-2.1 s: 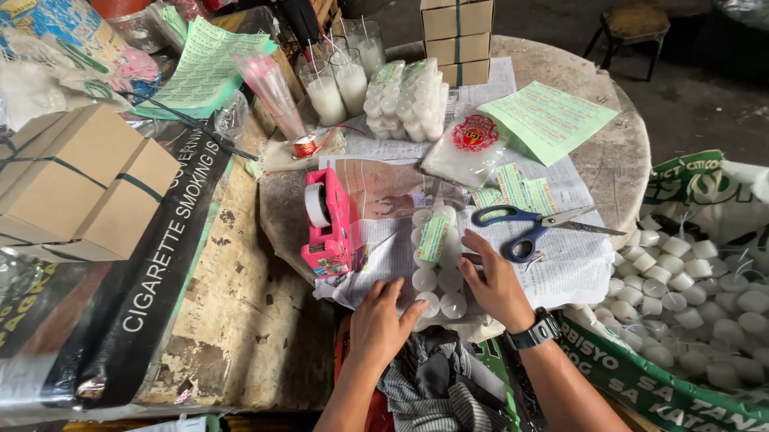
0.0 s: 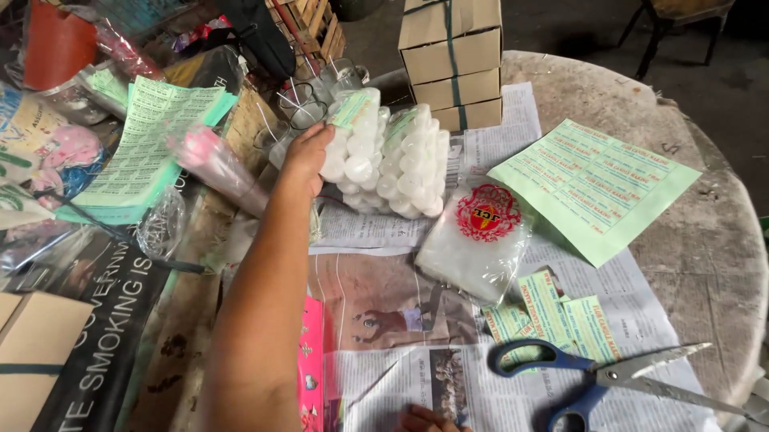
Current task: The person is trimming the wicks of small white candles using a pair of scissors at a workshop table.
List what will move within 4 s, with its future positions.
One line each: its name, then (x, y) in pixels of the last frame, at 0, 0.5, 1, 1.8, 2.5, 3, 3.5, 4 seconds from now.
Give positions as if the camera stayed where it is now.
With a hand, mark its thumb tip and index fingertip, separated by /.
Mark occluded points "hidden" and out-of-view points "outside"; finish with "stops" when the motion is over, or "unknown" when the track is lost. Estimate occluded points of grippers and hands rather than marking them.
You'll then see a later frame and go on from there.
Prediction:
pink tape dispenser: (311, 366) (311, 366) (311, 366) (311, 366) (311, 366) (274, 352) (234, 359) (284, 350)
left hand: (331, 126)/(328, 122) (373, 161)/(353, 129) (349, 129)/(330, 105) outside outside outside/(176, 403) outside/(166, 431) outside/(223, 403)

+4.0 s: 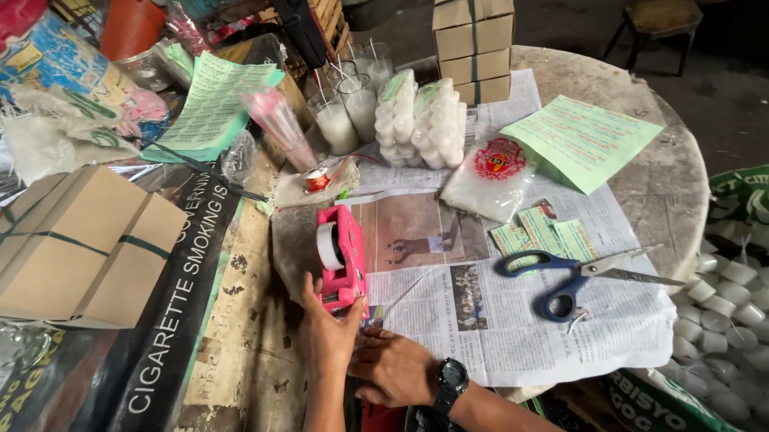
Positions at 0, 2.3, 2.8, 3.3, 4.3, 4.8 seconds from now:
grey striped cloth: (462, 427) (462, 427) (462, 427) outside outside (540, 431)
right hand: (360, 395)/(348, 372) outside outside outside outside outside

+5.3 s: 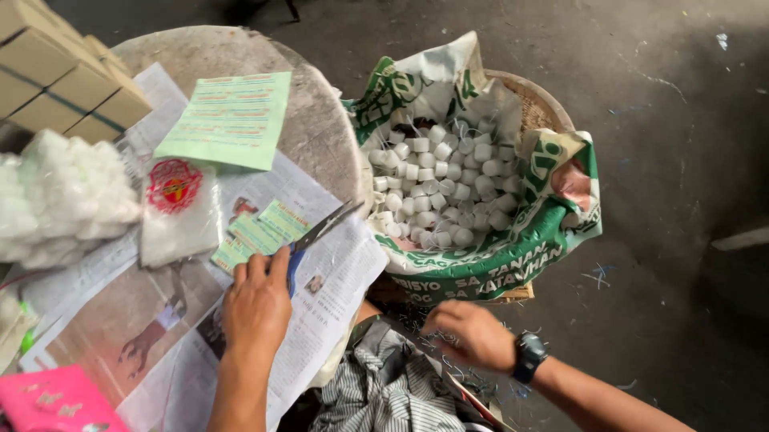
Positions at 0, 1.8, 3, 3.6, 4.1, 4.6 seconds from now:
blue-handled scissors: (297, 248) (286, 333) (374, 412) (378, 417) stops
small white candle: hidden hidden (424, 379) (405, 400) (406, 405) (406, 397)
left hand: (275, 282)/(284, 249) (272, 327)/(298, 329) outside/(354, 421) outside/(347, 428) outside/(352, 426) outside/(354, 426)
right hand: (431, 337)/(425, 333) (426, 140)/(426, 127) (447, 380)/(412, 349) (424, 414)/(393, 382) (419, 417)/(389, 378) (417, 411)/(394, 371)

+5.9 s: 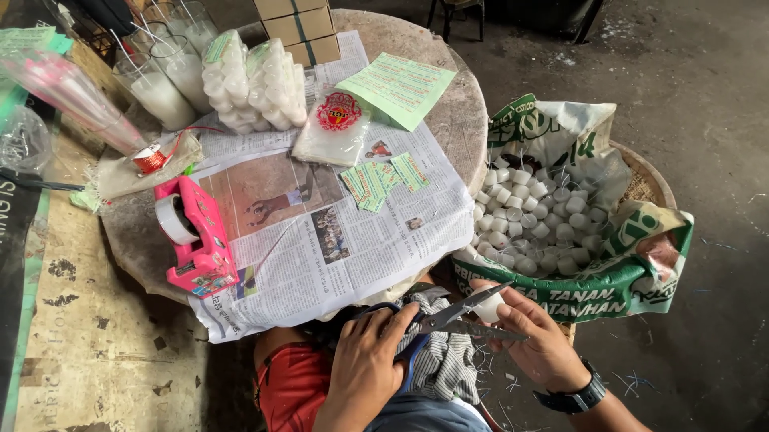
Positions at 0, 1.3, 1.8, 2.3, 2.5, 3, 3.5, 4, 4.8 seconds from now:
blue-handled scissors: (427, 325) (421, 339) (437, 330) (419, 309) (409, 247) (409, 216) (398, 220) stops
grey striped cloth: (433, 354) (433, 354) (433, 354) (433, 354) (433, 354) (433, 354) (415, 346) (405, 343) (404, 348)
small white candle: (488, 305) (495, 299) (482, 316) (475, 312) (479, 319) (490, 335) (471, 344) (467, 340) (465, 337)
left hand: (386, 362)/(413, 302) (422, 383)/(408, 335) (437, 371)/(422, 331) (425, 349)/(408, 313) (380, 280)/(382, 243) (402, 224)/(400, 229) (412, 355)/(410, 352) (431, 334)/(423, 325) (437, 335)/(425, 324)
right hand: (503, 304)/(475, 281) (507, 305)/(489, 281) (487, 319)/(474, 297) (484, 313)/(472, 293) (467, 342)/(466, 315) (479, 335)/(476, 316) (469, 345)/(452, 333) (442, 345)/(438, 314) (460, 316)/(443, 322)

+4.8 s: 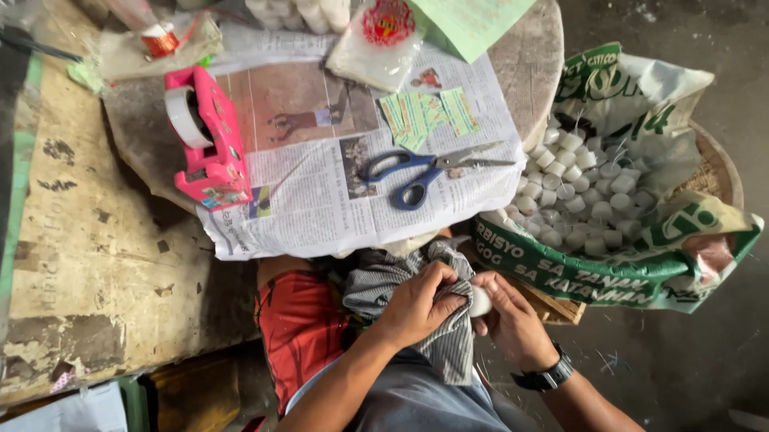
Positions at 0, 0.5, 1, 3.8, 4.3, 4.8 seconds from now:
small white candle: (478, 301) (473, 301) (471, 296) (312, 99) stops
small white candle: hidden hidden hidden (595, 160) (596, 203) (602, 305)
right hand: (490, 284)/(470, 286) (482, 288)/(465, 292) (484, 290)/(471, 286) (585, 163)/(604, 156) (602, 219)/(602, 197) (606, 323)/(604, 288)

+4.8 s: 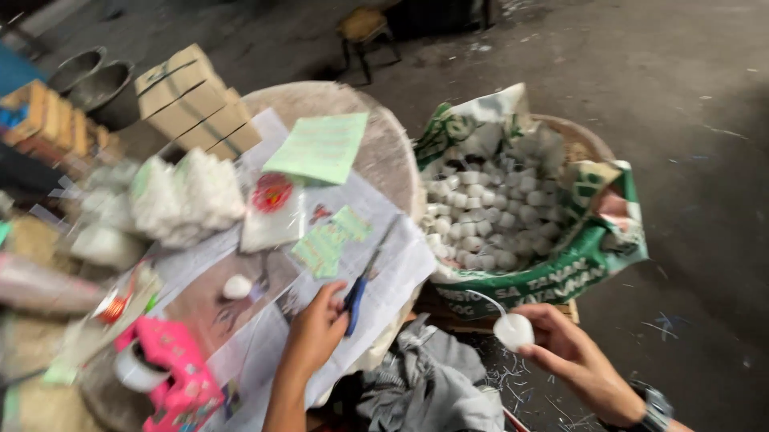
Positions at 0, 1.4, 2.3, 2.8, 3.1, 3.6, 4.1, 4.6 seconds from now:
blue-handled scissors: (359, 286) (445, 376) (438, 383) (440, 375) (445, 378) (415, 372) (439, 379) (405, 358)
small white candle: (513, 331) (470, 350) (477, 337) (471, 350) (470, 347) (471, 339) (470, 338) (474, 332)
left hand: (344, 317)/(347, 288) (451, 410)/(441, 387) (443, 410)/(425, 385) (412, 431)/(404, 362) (416, 430)/(411, 366) (416, 405)/(393, 368) outside/(408, 366) (415, 397)/(392, 360)
right hand: (522, 347)/(510, 314) (481, 358)/(462, 336) (480, 354)/(475, 322) (480, 346)/(459, 329) (481, 344)/(460, 330) (491, 329)/(461, 323) (484, 334)/(459, 314) (491, 326)/(462, 313)

